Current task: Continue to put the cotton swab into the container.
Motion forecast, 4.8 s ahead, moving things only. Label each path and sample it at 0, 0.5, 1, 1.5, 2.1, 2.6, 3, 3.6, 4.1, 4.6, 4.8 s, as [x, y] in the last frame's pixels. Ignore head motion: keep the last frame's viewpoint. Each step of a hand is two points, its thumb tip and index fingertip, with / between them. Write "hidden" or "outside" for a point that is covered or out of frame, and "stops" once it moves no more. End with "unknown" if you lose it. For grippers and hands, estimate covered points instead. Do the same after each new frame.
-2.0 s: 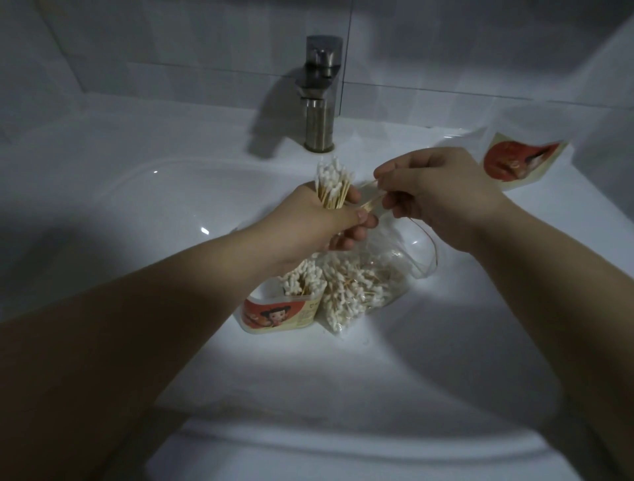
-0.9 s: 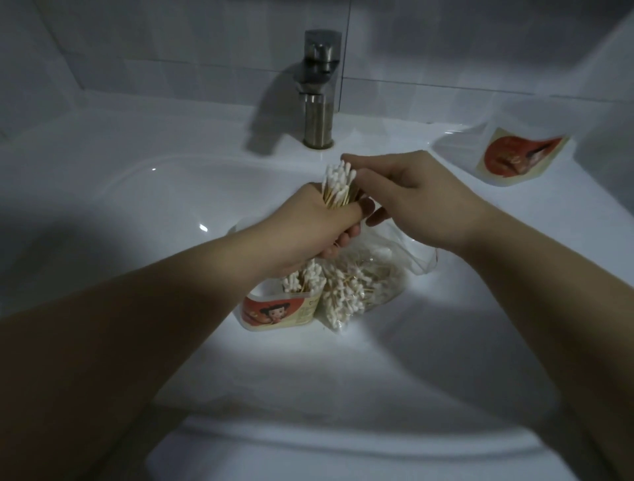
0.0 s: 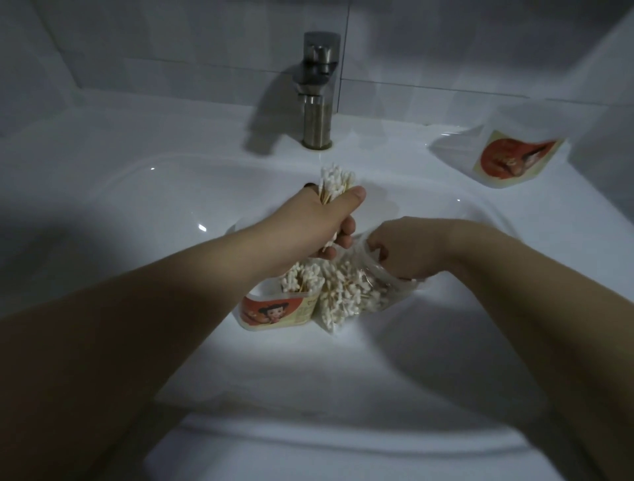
bundle of cotton swabs: [334, 192] [350, 191] [337, 208] [336, 188] [339, 192] [329, 181] [342, 195] [331, 183] [321, 170] [308, 169] [324, 176]
few wooden cotton swabs: hidden [383, 224] [378, 214] [379, 206] [383, 199] [372, 190] [366, 200] [378, 207] [349, 206] [351, 193] [346, 195]
left hand: [361, 184]/[352, 210] [375, 190]/[377, 215] [357, 209]/[351, 236] [373, 200]/[369, 215] [368, 197]/[349, 223] [360, 197]/[349, 197] [363, 211]/[366, 216] [357, 179]/[349, 205] [344, 175]/[341, 197] [334, 163]/[330, 184] [353, 171]/[349, 201]
right hand: [386, 258]/[381, 267] [384, 224]/[398, 240] [384, 190]/[377, 199] [385, 177]/[373, 184] [398, 169]/[388, 179] [383, 159]/[373, 167] [369, 179]/[362, 182] [368, 188]/[369, 173] [329, 225]/[347, 245] [347, 204]/[364, 226] [335, 218]/[363, 227]

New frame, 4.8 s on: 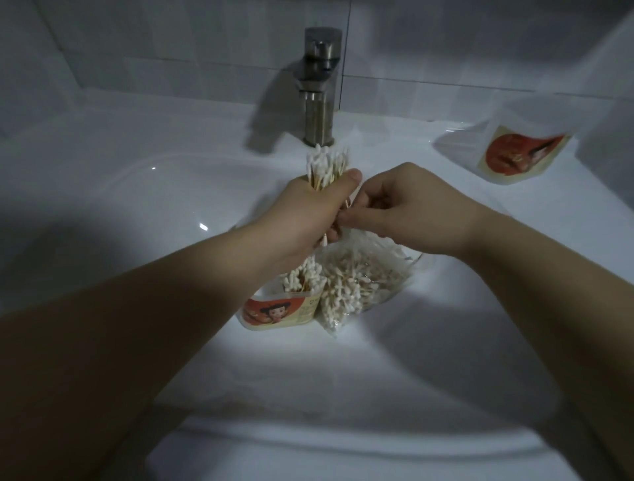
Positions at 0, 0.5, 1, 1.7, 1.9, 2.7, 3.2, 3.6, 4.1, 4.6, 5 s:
bundle of cotton swabs: [326, 175] [327, 187] [317, 184] [335, 197] [341, 197] [337, 188] [344, 203] [346, 198] [341, 197] [343, 201] [334, 192]
few wooden cotton swabs: hidden hidden hidden hidden hidden [392, 205] [370, 197] [376, 192] [378, 185] [394, 170] [366, 189]
left hand: [355, 169]/[352, 199] [361, 184]/[364, 195] [351, 187]/[347, 203] [361, 196]/[358, 215] [366, 199]/[367, 219] [362, 188]/[356, 205] [379, 223]/[377, 215] [369, 218]/[375, 209] [375, 207]/[376, 215] [367, 209]/[346, 226] [363, 187]/[369, 200]
right hand: [337, 216]/[366, 226] [324, 249]/[327, 145] [348, 188]/[353, 167] [380, 254]/[385, 262] [379, 245]/[388, 254] [384, 185]/[377, 195] [372, 187]/[361, 190] [379, 177]/[369, 181] [381, 176]/[372, 179] [400, 157]/[392, 164] [370, 183]/[361, 188]

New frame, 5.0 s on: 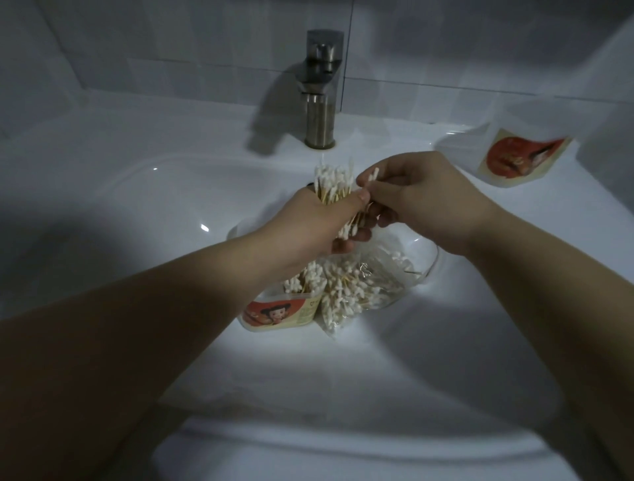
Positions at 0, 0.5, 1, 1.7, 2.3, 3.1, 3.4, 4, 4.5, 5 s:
bundle of cotton swabs: [335, 193] [333, 194] [334, 193] [334, 194] [334, 197] [338, 199] [341, 205] [342, 199] [336, 197] [328, 190]
few wooden cotton swabs: [368, 190] [377, 184] [377, 203] hidden hidden hidden hidden hidden hidden hidden
few wooden cotton swabs: hidden hidden hidden hidden hidden hidden hidden [364, 233] [369, 212] [377, 183]
left hand: [364, 189]/[370, 202] [363, 186]/[365, 205] [365, 188]/[375, 194] [365, 195]/[365, 206] [362, 194]/[362, 206] [367, 199]/[368, 209] [364, 209]/[361, 221] [357, 204]/[349, 219] [354, 198]/[346, 208] [350, 191]/[349, 207]
right hand: [371, 185]/[362, 190] [386, 187]/[367, 179] [379, 178]/[373, 169] [396, 195]/[357, 176] [379, 253]/[384, 270] [379, 259]/[388, 267] [365, 252]/[388, 257] [386, 230]/[388, 241] [391, 189]/[373, 193] [408, 175]/[383, 184]

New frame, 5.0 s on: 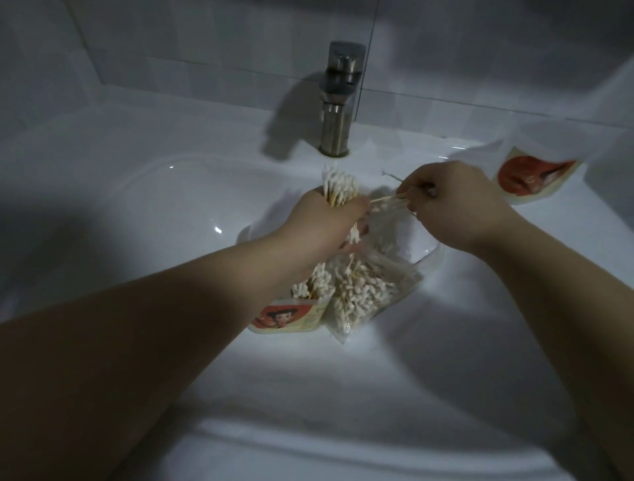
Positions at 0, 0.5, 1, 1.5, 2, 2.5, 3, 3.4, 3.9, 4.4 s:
bundle of cotton swabs: [342, 197] [337, 192] [320, 184] [327, 182] [332, 186] [315, 169] [309, 165] [339, 179] [345, 193] [347, 194]
few wooden cotton swabs: [390, 193] [379, 179] [385, 183] [369, 195] [365, 205] [340, 218] [357, 204] [366, 194] hidden hidden
left hand: [364, 200]/[361, 216] [370, 190]/[372, 202] [346, 177]/[353, 192] [354, 179]/[356, 194] [374, 187]/[357, 211] [350, 156]/[349, 185] [338, 147]/[335, 181] [384, 174]/[364, 203] [372, 197]/[368, 215] [377, 206]/[390, 212]
right hand: [422, 187]/[397, 195] [385, 189]/[370, 195] [382, 191]/[377, 201] [361, 206]/[357, 219] [356, 220]/[359, 176] [339, 220]/[361, 228] [346, 225]/[366, 245] [353, 214]/[381, 238] [342, 249]/[356, 159] [336, 253]/[343, 149]

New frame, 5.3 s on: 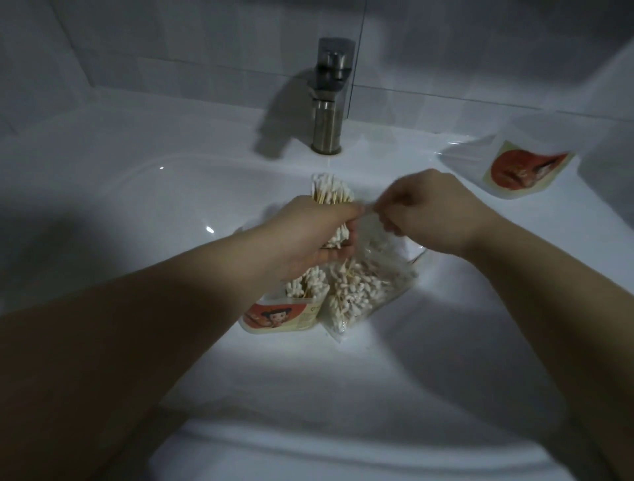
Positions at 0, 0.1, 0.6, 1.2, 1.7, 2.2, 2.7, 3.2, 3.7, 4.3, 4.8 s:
bundle of cotton swabs: [332, 201] [334, 202] [342, 205] [347, 213] [342, 209] [345, 206] [340, 200] [343, 196] [341, 200] [339, 198] [346, 205]
few wooden cotton swabs: hidden hidden hidden hidden [382, 217] [381, 206] [369, 190] [371, 186] [395, 184] hidden hidden
left hand: [364, 208]/[359, 219] [362, 208]/[359, 221] [371, 207]/[370, 217] [372, 217]/[369, 227] [371, 211]/[363, 222] [371, 225]/[374, 221] [371, 197]/[370, 204] [372, 205]/[368, 216] [370, 202]/[374, 212] [371, 206]/[365, 213] [378, 215]/[374, 226]
right hand: [386, 207]/[372, 211] [402, 233]/[377, 239] [384, 255]/[389, 262] [379, 259]/[378, 266] [391, 194]/[385, 190] [391, 182]/[369, 172] [385, 184]/[369, 190] [378, 175]/[367, 174] [404, 152]/[397, 153] [395, 268]/[390, 271] [389, 267]/[392, 276]

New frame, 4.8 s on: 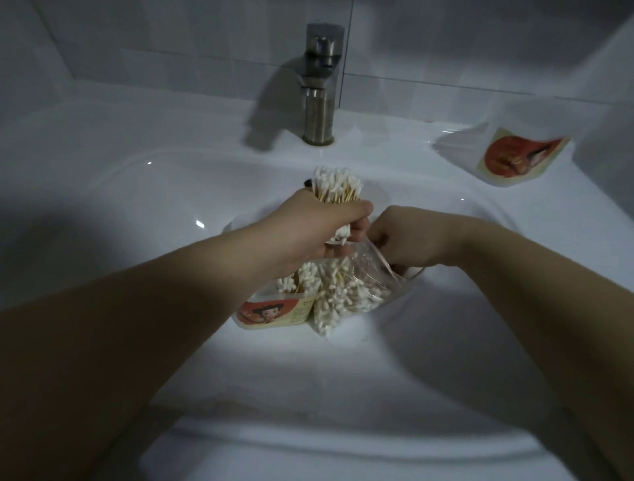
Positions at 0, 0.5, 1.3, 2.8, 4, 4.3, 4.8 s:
bundle of cotton swabs: [338, 196] [343, 199] [344, 216] [329, 181] [350, 198] stops
few wooden cotton swabs: hidden hidden [388, 192] [378, 197] [378, 202] [380, 193] [384, 188]
left hand: [371, 206]/[367, 217] [371, 212]/[368, 220] [363, 234]/[354, 240] [368, 203]/[357, 196] [371, 218]/[371, 218] [368, 212]/[370, 216] [367, 208]/[361, 218]
right hand: [383, 258]/[387, 267] [377, 240]/[384, 249] [386, 195]/[397, 213] [390, 187]/[387, 195] [376, 203]/[380, 211] [379, 192]/[382, 203] [388, 181]/[385, 188]

